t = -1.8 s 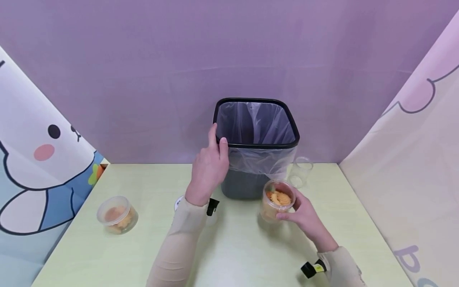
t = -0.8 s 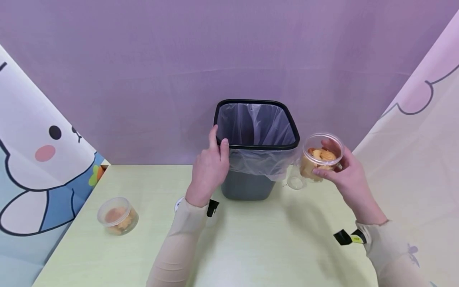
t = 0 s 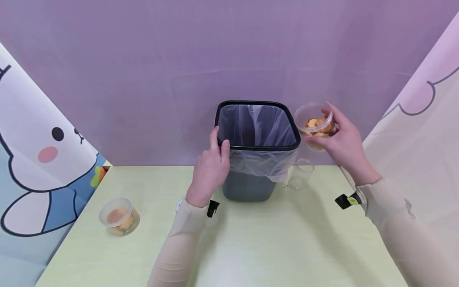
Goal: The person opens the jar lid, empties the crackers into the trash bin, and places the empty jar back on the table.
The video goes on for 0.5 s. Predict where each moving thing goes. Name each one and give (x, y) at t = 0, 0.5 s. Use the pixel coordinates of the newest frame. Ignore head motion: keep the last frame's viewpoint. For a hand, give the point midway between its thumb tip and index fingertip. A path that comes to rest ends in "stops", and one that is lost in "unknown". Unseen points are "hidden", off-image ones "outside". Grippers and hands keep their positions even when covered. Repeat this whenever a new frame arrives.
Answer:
clear plastic cracker jar: (316, 124) (306, 111)
right hand: (314, 120) (303, 111)

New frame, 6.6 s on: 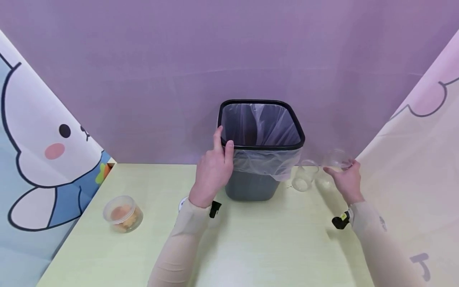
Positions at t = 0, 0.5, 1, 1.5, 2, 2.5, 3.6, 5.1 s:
clear plastic cracker jar: (124, 216) (124, 216) (124, 216) (124, 216) (124, 216) (124, 216) (124, 216) (156, 206)
translucent round jar lid: (120, 209) (120, 209) (120, 209) (120, 209) (120, 209) (120, 209) (120, 209) (153, 202)
left hand: (224, 133) (224, 134) (224, 134) (224, 133) (223, 135) (217, 155) (133, 199) (154, 199)
right hand: (337, 162) (334, 171) (334, 173) (338, 181) (333, 191) (312, 197) (281, 215) (274, 215)

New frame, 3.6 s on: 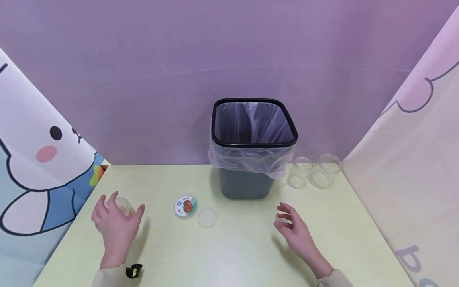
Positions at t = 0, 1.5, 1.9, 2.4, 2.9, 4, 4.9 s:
clear plastic cracker jar: (123, 211) (150, 207) (188, 215) (227, 227) (239, 229) (237, 227) (236, 223)
translucent round jar lid: (118, 206) (147, 203) (187, 211) (226, 224) (238, 226) (237, 224) (236, 219)
left hand: (128, 200) (148, 200) (187, 209) (229, 223) (243, 227) (236, 224) (236, 219)
right hand: (276, 213) (270, 213) (258, 220) (246, 228) (239, 228) (235, 227) (236, 223)

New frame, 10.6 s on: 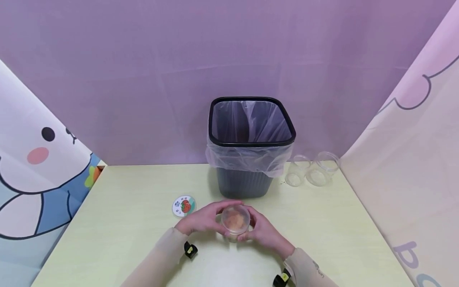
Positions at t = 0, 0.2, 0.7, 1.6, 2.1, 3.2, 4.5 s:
translucent round jar lid: (235, 218) (235, 218) (235, 219) (236, 218) (234, 218) (229, 212) (159, 208)
left hand: (235, 219) (235, 219) (237, 218) (237, 217) (238, 220) (231, 211) (156, 206)

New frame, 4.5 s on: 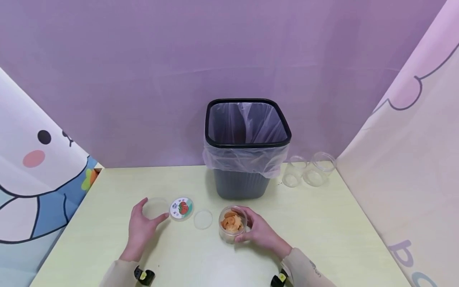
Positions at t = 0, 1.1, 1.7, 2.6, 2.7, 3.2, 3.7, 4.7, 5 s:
clear plastic cracker jar: (232, 224) (232, 225) (232, 224) (233, 224) (233, 224) (232, 225) (242, 221) (293, 180) (303, 165)
left hand: (153, 208) (164, 194) (189, 163) (214, 136) (213, 132) (211, 127) stops
right hand: (232, 224) (232, 224) (232, 224) (232, 224) (232, 224) (232, 224) (242, 218) (293, 179) (303, 162)

